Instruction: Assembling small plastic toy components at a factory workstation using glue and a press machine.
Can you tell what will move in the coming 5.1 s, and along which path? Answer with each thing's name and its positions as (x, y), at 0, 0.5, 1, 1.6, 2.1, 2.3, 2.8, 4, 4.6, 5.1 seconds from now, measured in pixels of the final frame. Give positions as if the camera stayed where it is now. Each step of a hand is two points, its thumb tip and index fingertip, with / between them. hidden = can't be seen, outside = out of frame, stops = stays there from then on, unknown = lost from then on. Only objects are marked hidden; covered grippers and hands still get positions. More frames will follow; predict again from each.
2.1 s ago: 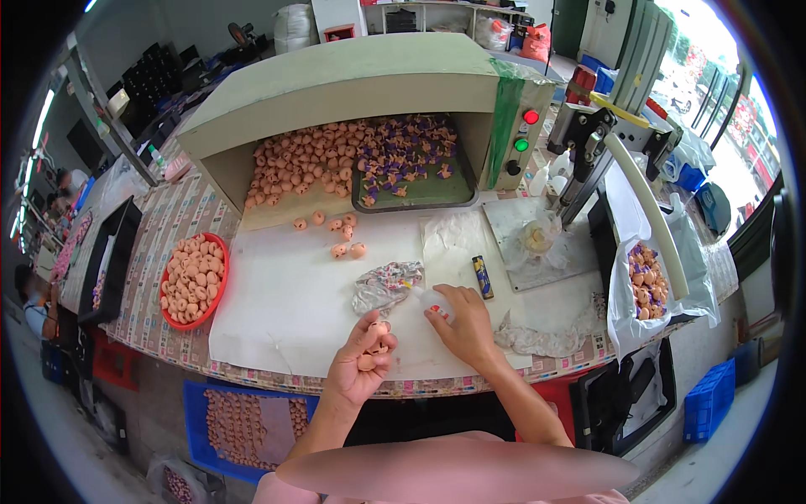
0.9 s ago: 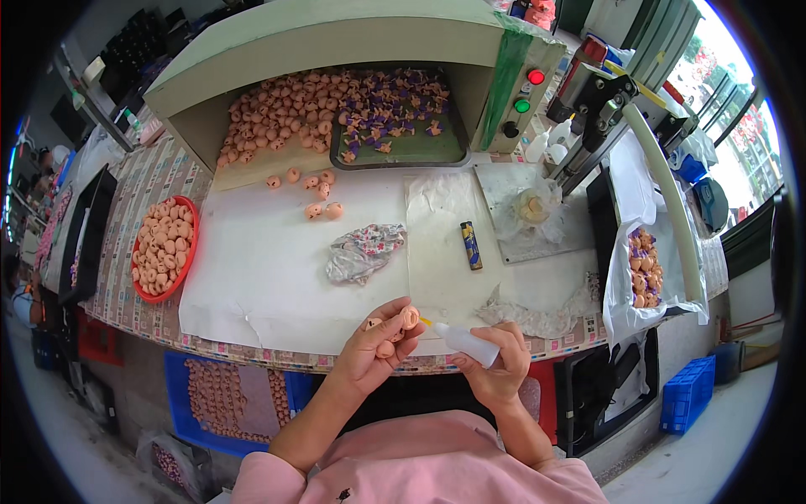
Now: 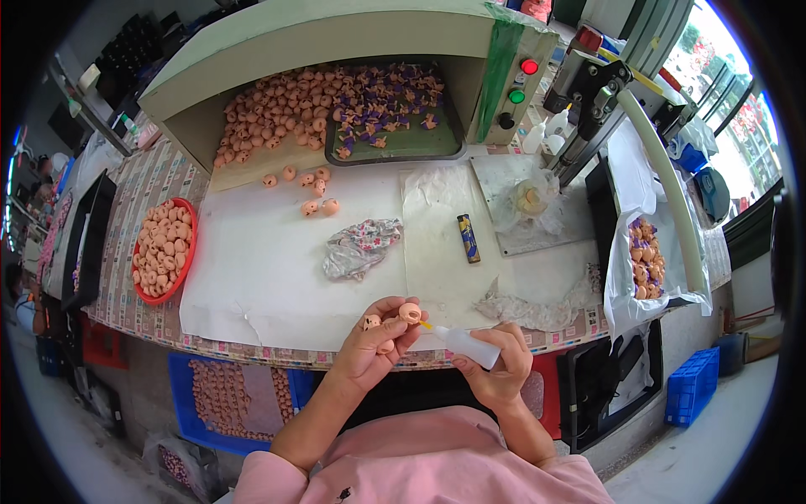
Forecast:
white glue bottle with yellow nozzle: (471, 346) (471, 348) (473, 349) (460, 302) (410, 254) stops
handful of peach doll heads: (392, 325) (392, 325) (393, 326) (382, 326) (323, 307) (309, 297) (301, 268) (322, 297) (365, 343) (421, 368)
purple and peach doll body: hidden hidden hidden hidden hidden hidden hidden (416, 109) (474, 298) (478, 366)
pile of purple doll bodies: (385, 101) (385, 101) (385, 101) (385, 101) (385, 101) (385, 101) (372, 115) (390, 134) stops
left hand: (402, 322)/(402, 299) (403, 325)/(399, 302) (405, 326)/(401, 303) (390, 319)/(397, 300) (318, 289)/(341, 281) (304, 285)/(331, 277) (300, 259)/(327, 257) (323, 290)/(344, 275) (366, 332)/(383, 308) (429, 367)/(440, 338)
right hand: (452, 357)/(477, 333) (451, 359)/(477, 335) (454, 361)/(479, 337) (446, 312)/(465, 294) (392, 217)/(393, 194) (390, 143)/(392, 123) (369, 55)/(378, 56) (413, 116)/(413, 98) (479, 304)/(463, 276) (482, 369)/(472, 344)

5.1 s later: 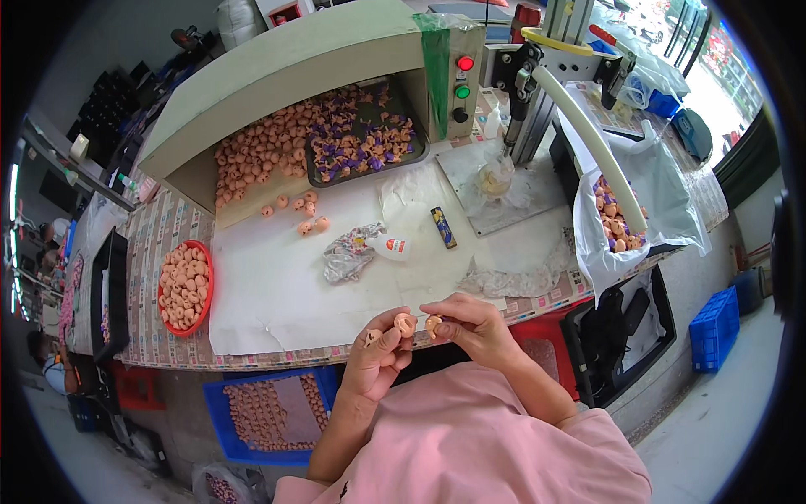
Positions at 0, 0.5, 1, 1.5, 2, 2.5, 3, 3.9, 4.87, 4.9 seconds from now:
handful of peach doll heads: (390, 334) (404, 325) (405, 334) (445, 373) (528, 332) (524, 282) (482, 349) (451, 242) (497, 176) (495, 176)
cream press lever handle: (597, 145) (597, 145) (597, 145) (597, 145) (597, 145) (597, 145) outside (506, 20) (502, 17) (496, 15)
purple and peach doll body: (433, 326) (436, 317) (439, 328) (480, 364) (551, 330) (551, 276) (498, 320) (464, 215) (510, 171) (508, 171)
assembled purple and peach doll: hidden hidden hidden hidden hidden hidden (566, 204) (649, 181) hidden hidden
left hand: (393, 331)/(405, 310) (418, 325)/(422, 307) (424, 337)/(425, 314) (458, 376)/(463, 349) (543, 336)/(529, 319) (540, 280)/(531, 274) (485, 330)/(493, 327) (463, 222)/(466, 221) (509, 177)/(503, 169) (508, 178)/(503, 169)
right hand: (437, 329)/(426, 310) (443, 321)/(439, 301) (448, 331)/(440, 314) (487, 367)/(483, 355) (556, 335)/(553, 323) (567, 275)/(559, 260) (606, 38)/(602, 15) (634, 190)/(647, 175) (530, 17)/outside (519, 19)/(525, 0)

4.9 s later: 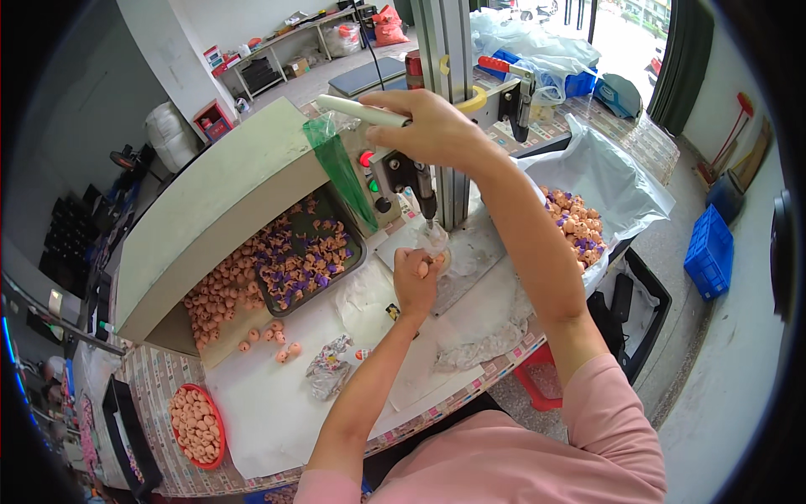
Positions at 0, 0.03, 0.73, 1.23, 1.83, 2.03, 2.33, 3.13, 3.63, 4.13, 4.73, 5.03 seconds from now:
white glue bottle with yellow nozzle: (361, 357) (361, 357) (359, 354) (357, 352) (410, 368) (413, 370) (413, 380) (407, 384) stops
handful of peach doll heads: (424, 268) (422, 269) (364, 352) (320, 407) (325, 406) (333, 404) (335, 402) (342, 400) stops
cream press lever handle: (368, 113) (363, 112) (499, 215) stops
left hand: (436, 265)/(428, 259) (436, 266)/(428, 260) (347, 323)/(366, 327) (309, 402)/(317, 388) (321, 403)/(324, 390) (330, 400)/(332, 390) (334, 399)/(334, 386) (342, 400)/(339, 385) (348, 406)/(335, 393) stops
right hand: (384, 121)/(390, 82) (374, 129)/(378, 93) (449, 330)/(462, 285) (345, 365)/(336, 343) (361, 388)/(364, 368) (357, 393)/(370, 369) (362, 396)/(368, 375) (364, 399)/(371, 378) (369, 404)/(376, 381) stops

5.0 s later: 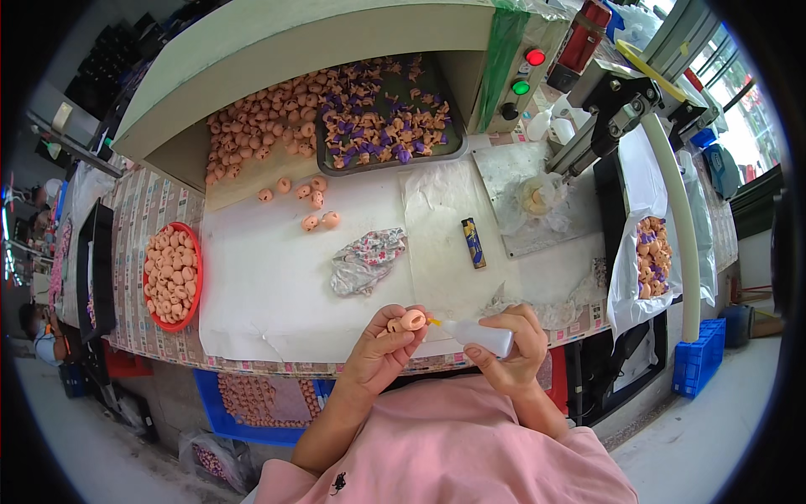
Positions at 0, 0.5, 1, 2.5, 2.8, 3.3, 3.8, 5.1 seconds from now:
white glue bottle with yellow nozzle: (481, 335) (423, 282) (422, 263) stops
handful of peach doll heads: (405, 324) (396, 333) (393, 338) (424, 323) (408, 323) (409, 319) (440, 295) (547, 201)
cream press lever handle: (683, 223) (683, 223) (683, 223) (683, 223) (683, 223) (683, 223) (683, 223) (763, 174)
purple and peach doll body: hidden hidden hidden hidden hidden (564, 193) (665, 255) hidden
purple and peach doll body: hidden hidden (400, 145) (455, 318) (427, 307) (415, 299) (450, 277) (557, 198)
left hand: (410, 336)/(403, 313) (385, 323)/(401, 310) (384, 330)/(399, 314) (433, 323)/(436, 312) (417, 319)/(423, 301) (417, 317)/(425, 298) (454, 292)/(461, 276) (552, 211)/(554, 195)
right hand: (464, 348)/(487, 323) (418, 289)/(428, 270) (410, 161)/(401, 145) (456, 322)/(452, 303) (636, 220)/(646, 195) (624, 177)/(630, 164) (648, 248)/(665, 237) unknown

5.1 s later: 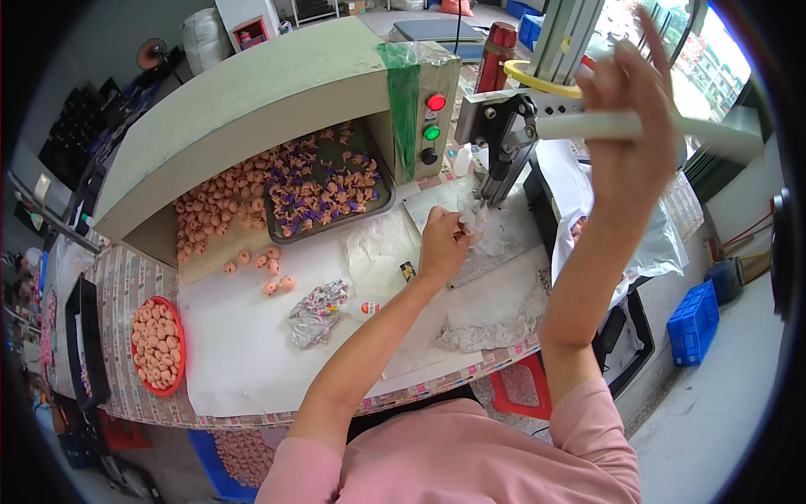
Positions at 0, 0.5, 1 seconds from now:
handful of peach doll heads: (461, 229) (404, 293) (339, 375)
cream press lever handle: (642, 126) (577, 217) (577, 217)
left hand: (467, 237)/(466, 223) (410, 290)/(418, 278) (332, 374)/(338, 356)
right hand: (650, 101)/(625, 65) (506, 276)/(514, 241) (361, 330)/(355, 303)

